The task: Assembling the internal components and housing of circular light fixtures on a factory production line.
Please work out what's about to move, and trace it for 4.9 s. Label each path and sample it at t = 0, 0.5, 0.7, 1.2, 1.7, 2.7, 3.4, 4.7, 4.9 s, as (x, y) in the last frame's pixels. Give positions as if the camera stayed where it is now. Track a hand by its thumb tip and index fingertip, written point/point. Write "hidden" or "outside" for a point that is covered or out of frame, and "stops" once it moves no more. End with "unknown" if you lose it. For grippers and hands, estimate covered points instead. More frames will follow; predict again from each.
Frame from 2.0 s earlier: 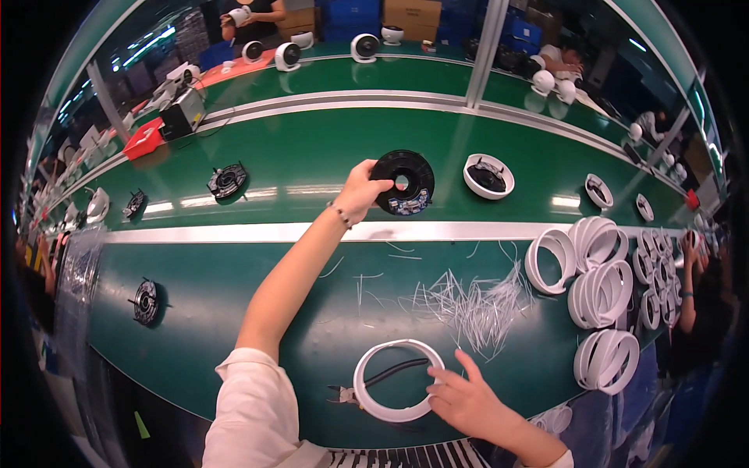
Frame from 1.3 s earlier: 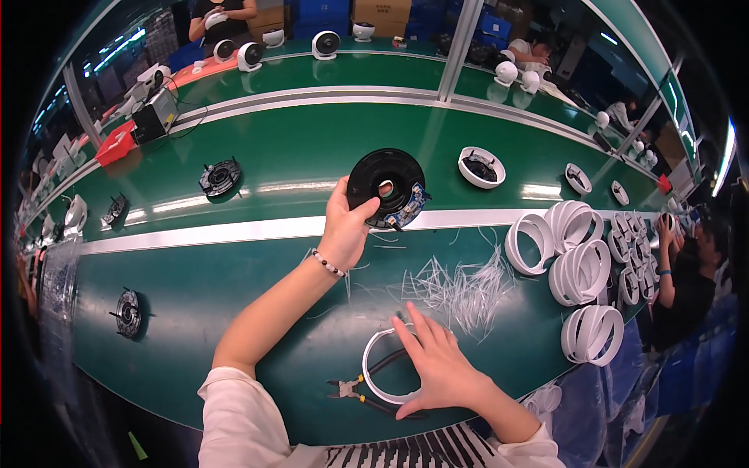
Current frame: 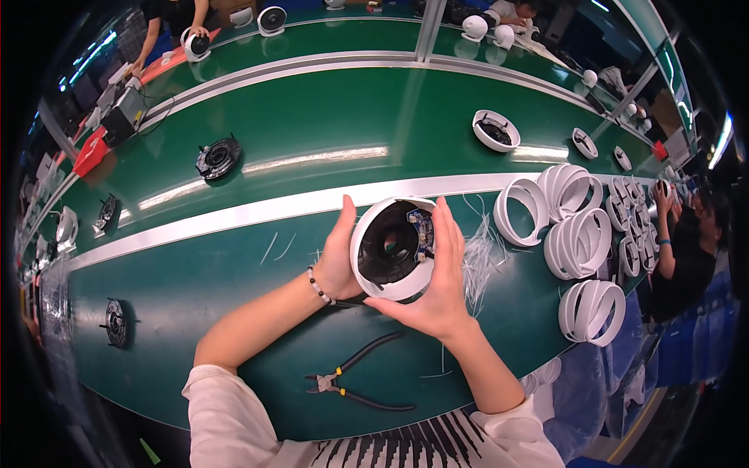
black round base with circuit board: (392, 246) (388, 252) (389, 251) (393, 240) (420, 266) (408, 248) (405, 223) (465, 145) (465, 145)
white plastic housing ring: (396, 249) (391, 256) (391, 257) (395, 238) (423, 246) (402, 226) (396, 216) (465, 146) (465, 146)
black round base with circuit board: (219, 157) (219, 157) (219, 157) (219, 157) (219, 157) (219, 157) (219, 157) (219, 157) (386, 127)
white plastic housing ring: hidden hidden hidden hidden hidden hidden hidden (544, 202) (483, 224)
left hand: (347, 194)/(409, 206) (362, 212)/(407, 220) (369, 223)/(408, 222) (366, 198)/(401, 212) (387, 221)/(421, 259) (385, 230)/(388, 203) (380, 199)/(384, 196) (387, 120)/(399, 95) (354, 119)/(343, 103)
right hand: (376, 294)/(442, 206) (387, 306)/(428, 205) (382, 304)/(437, 209) (421, 275)/(435, 246) (448, 261)/(465, 226) (450, 257)/(457, 210) (434, 252)/(425, 226) (530, 219)/(533, 221) (479, 280)/(478, 274)

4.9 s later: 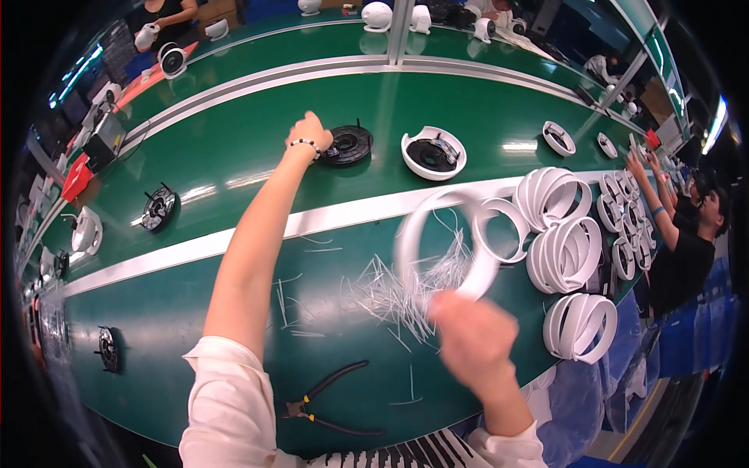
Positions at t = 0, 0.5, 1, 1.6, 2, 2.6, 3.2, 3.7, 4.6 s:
black round base with circuit board: (344, 145) (344, 168) (340, 167) (399, 226) (376, 283) (368, 302) (377, 296) (388, 237) (391, 148)
white plastic housing ring: (447, 252) (344, 383) (347, 394) (457, 272) (397, 288) (361, 317) (365, 314) (390, 248) (371, 160)
black round base with circuit board: (159, 208) (159, 208) (159, 208) (159, 208) (159, 208) (159, 208) (159, 208) (159, 208) (295, 170)
white plastic housing ring: (501, 230) (501, 230) (501, 230) (501, 230) (501, 230) (501, 230) (501, 230) (501, 230) (350, 373)
left hand: (324, 133)/(312, 116) (340, 155)/(328, 156) (329, 162)/(341, 133) (387, 220)/(379, 199) (358, 219)/(415, 233) (369, 226)/(414, 243) (373, 272)/(410, 237) (353, 198)/(380, 195) (306, 157)/(290, 136)
right hand: (443, 313)/(440, 307) (358, 415)/(361, 371) (332, 420)/(319, 337) (428, 282)/(498, 229) (378, 307)/(459, 233) (367, 340)/(424, 251) (356, 324)/(434, 246) (375, 304)/(450, 234) (380, 387)/(391, 369)

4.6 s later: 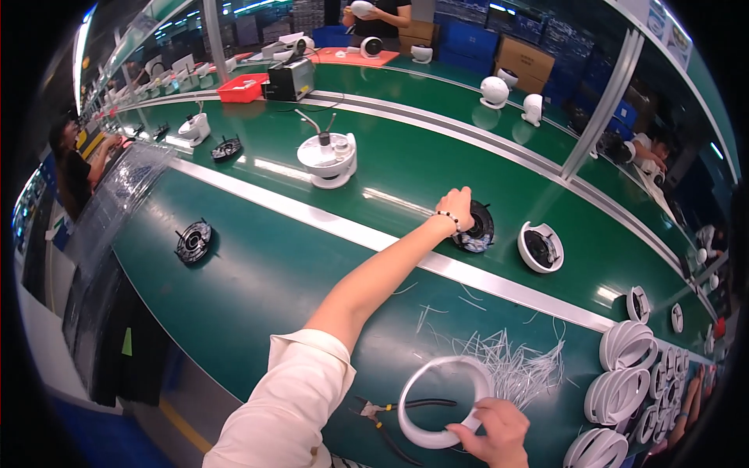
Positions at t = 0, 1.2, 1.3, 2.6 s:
black round base with circuit board: (473, 227) (513, 329) (515, 334) (509, 332)
white plastic housing ring: (446, 401) (508, 328) (504, 330) (481, 329)
left hand: (469, 218)/(464, 193) (474, 332)/(500, 298) (476, 315)/(505, 297) (471, 281)/(503, 302)
right hand: (454, 423)/(475, 412) (482, 342)/(542, 315) (473, 346)/(539, 317) (442, 355)/(519, 307)

